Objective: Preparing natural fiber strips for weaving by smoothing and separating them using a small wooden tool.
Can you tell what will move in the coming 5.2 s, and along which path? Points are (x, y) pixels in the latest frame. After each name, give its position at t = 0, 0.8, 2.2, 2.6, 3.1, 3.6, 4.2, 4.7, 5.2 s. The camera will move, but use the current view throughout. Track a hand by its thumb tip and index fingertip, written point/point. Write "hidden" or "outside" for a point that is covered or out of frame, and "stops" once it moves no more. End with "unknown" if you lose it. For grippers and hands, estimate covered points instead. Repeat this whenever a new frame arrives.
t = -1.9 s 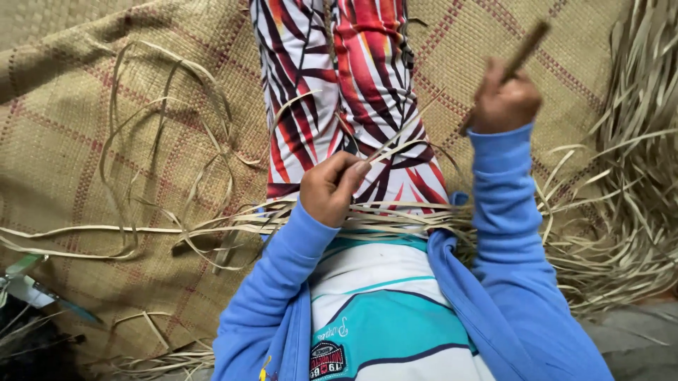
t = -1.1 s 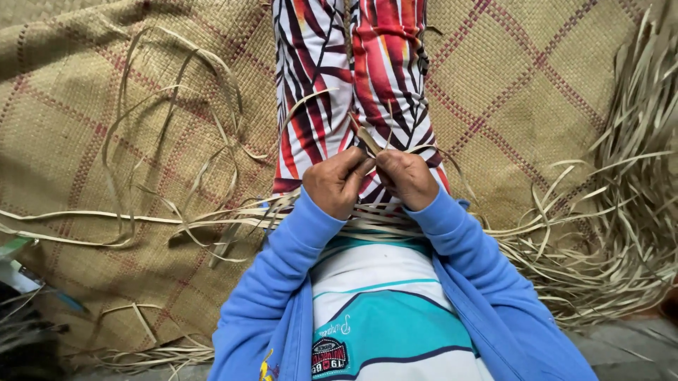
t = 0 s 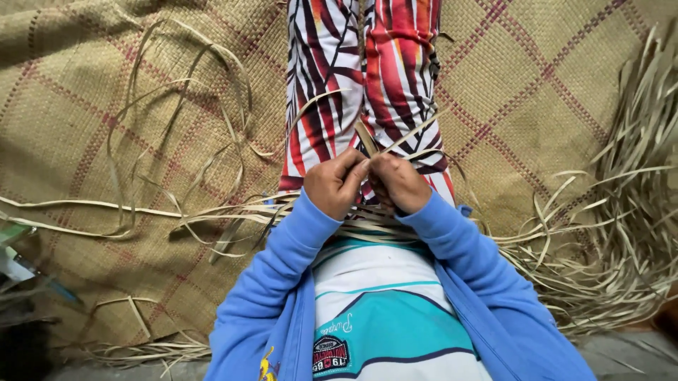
small flat wooden stick: (373, 151) (387, 145) (380, 134) (370, 145) (415, 128) (382, 146) (382, 147) (494, 122) (396, 151)
thin pale fiber strip: (388, 149) (358, 139) (365, 149) (366, 158) (372, 152) (382, 146) (376, 166) (372, 166) (364, 168)
left hand: (368, 161)/(369, 171) (342, 156)/(337, 152) (359, 157)/(363, 149) (363, 161)/(366, 170) (359, 161)/(369, 169) (370, 165)/(376, 164) (374, 160)/(374, 160) (347, 174)/(348, 173) (366, 175)/(367, 174)
right hand: (378, 157)/(377, 180) (399, 154)/(387, 138) (383, 138)/(379, 157) (374, 161)/(374, 174) (414, 128)/(403, 148) (378, 153)/(376, 167) (381, 149)/(378, 161) (517, 95)/(503, 139) (401, 166)/(392, 164)

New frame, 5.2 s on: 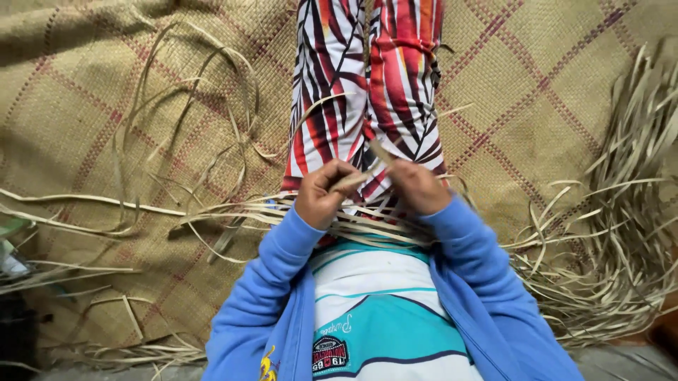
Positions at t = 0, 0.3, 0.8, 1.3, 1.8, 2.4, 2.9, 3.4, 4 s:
small flat wooden stick: (390, 162) (371, 164) (469, 110) (394, 170) (377, 158) (385, 156) (437, 156) (404, 172) (392, 161)
thin pale fiber strip: (360, 177) (363, 172) (374, 175) (373, 150) (373, 151) (380, 158) (382, 164) (367, 157) (370, 170)
left hand: (364, 182)/(364, 182) (360, 188)/(365, 180) (370, 187)/(371, 184) (358, 166)/(364, 164) (361, 165)/(371, 157) (371, 168)/(374, 165) (348, 168)/(352, 170) (347, 169)/(350, 170) (343, 173)/(351, 168)
right hand: (395, 176)/(386, 175) (371, 187)/(363, 177) (454, 118)/(456, 118) (396, 183)/(402, 188) (382, 159)/(377, 186) (388, 158)/(385, 181) (441, 143)/(439, 178) (408, 182)/(402, 196) (402, 155)/(409, 191)

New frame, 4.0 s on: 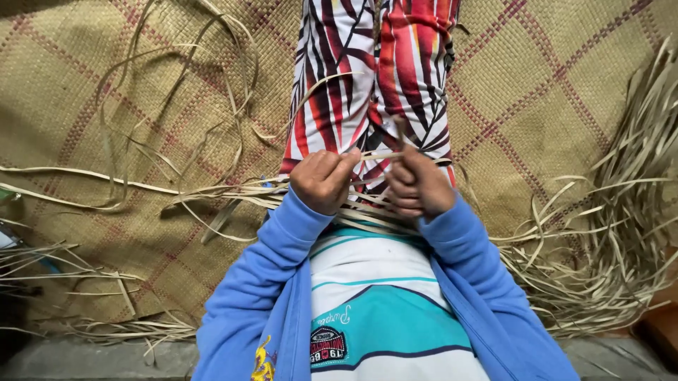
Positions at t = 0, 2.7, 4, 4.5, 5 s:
small flat wooden stick: (403, 148) (483, 66) stops
long looping fiber strip: (196, 45) (125, 187) (246, 122) (257, 93) (281, 197)
left hand: (349, 158)/(358, 153) (345, 120)/(345, 135) (401, 231)/(400, 214) (296, 88)/(291, 90) (317, 182)/(314, 171)

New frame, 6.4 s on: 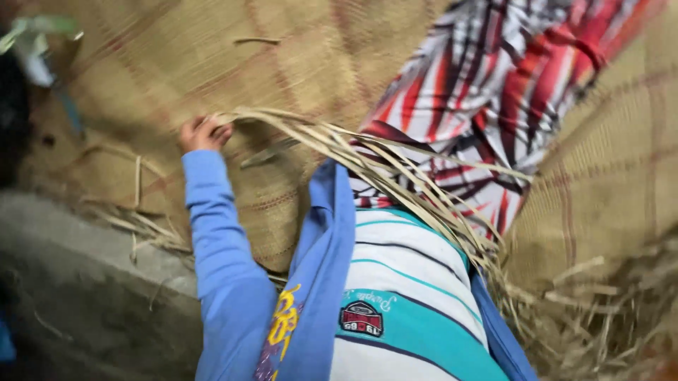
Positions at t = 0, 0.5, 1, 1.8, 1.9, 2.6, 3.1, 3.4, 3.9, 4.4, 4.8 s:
small flat wooden stick: (578, 132) (578, 132) (578, 132) (578, 132) (578, 132) (578, 132) (600, 128) (613, 125) outside outside (653, 140)
small bunch of fiber strips: (403, 180) (397, 212) (501, 222) stops
large bundle of fiber strips: (630, 307) (630, 307) (630, 307) (630, 307) (629, 315) (610, 304) outside stops
thin pale fiber strip: hidden hidden hidden hidden hidden hidden hidden hidden hidden outside (661, 129)
left hand: (212, 116)/(200, 115) (223, 109)/(202, 103) (497, 240)/(538, 187) (480, 215)/(516, 183) (491, 222)/(517, 185) (484, 207)/(515, 180) (505, 219)/(544, 197) (519, 236)/(557, 209) (649, 225)/(676, 223) (661, 127)/outside (649, 130)/(676, 126)

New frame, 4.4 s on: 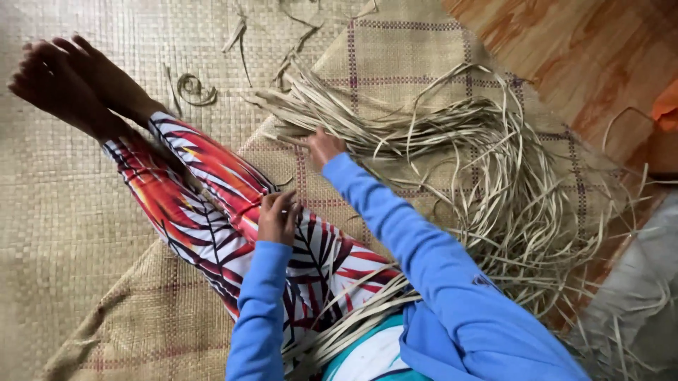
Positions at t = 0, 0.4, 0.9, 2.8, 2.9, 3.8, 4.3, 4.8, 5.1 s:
small flat wooden stick: (298, 143) (315, 197) (370, 156) (402, 187) (384, 182) (305, 238) (303, 231) (318, 255) (324, 259)
thin pale fiber strip: (291, 140) (308, 192) (313, 183) (374, 173) (356, 175) (315, 244) (322, 294) (221, 309) (230, 300)
left hand: (299, 205)/(294, 191) (307, 199)/(305, 188) (243, 223)/(252, 227) unknown
right hand: (313, 153)/(311, 147) (312, 193)/(315, 190) (382, 167)/(373, 160) (409, 202)/(411, 193) (403, 195)/(404, 186) (318, 264)/(309, 243) (336, 240)/(335, 243) (334, 242)/(342, 254) (331, 258)/(328, 255)

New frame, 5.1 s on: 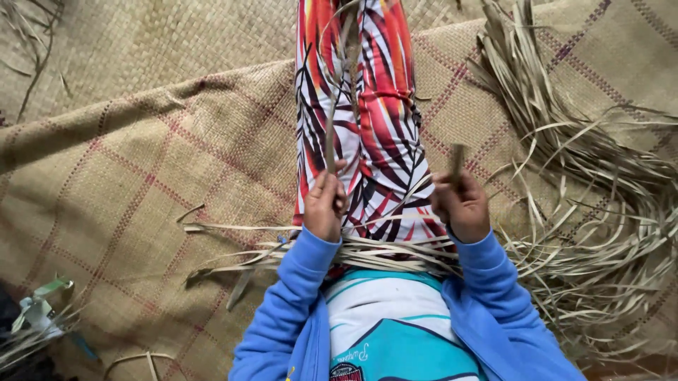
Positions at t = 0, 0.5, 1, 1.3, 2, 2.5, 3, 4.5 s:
small flat wooden stick: (454, 178) (406, 166) (377, 182) (378, 171) (408, 139) (449, 160) (395, 150) (495, 71)
thin pale fiber strip: (329, 143) (386, 192) (355, 170) (358, 164) (379, 187) (389, 198) (388, 204) (419, 196)
left hand: (331, 174)/(341, 164) (382, 204)/(382, 212) (374, 214)/(381, 214) (377, 208)/(376, 215) (378, 220)/(381, 236) (378, 222)/(377, 238) (384, 229)/(386, 245) (370, 257)/(364, 276)
right hand: (441, 183)/(440, 179) (384, 170)/(378, 177) (368, 185)/(379, 189) (365, 171)/(369, 174) (392, 130)/(395, 129) (442, 143)/(456, 115) (387, 146)/(380, 132) (480, 67)/(493, 84)

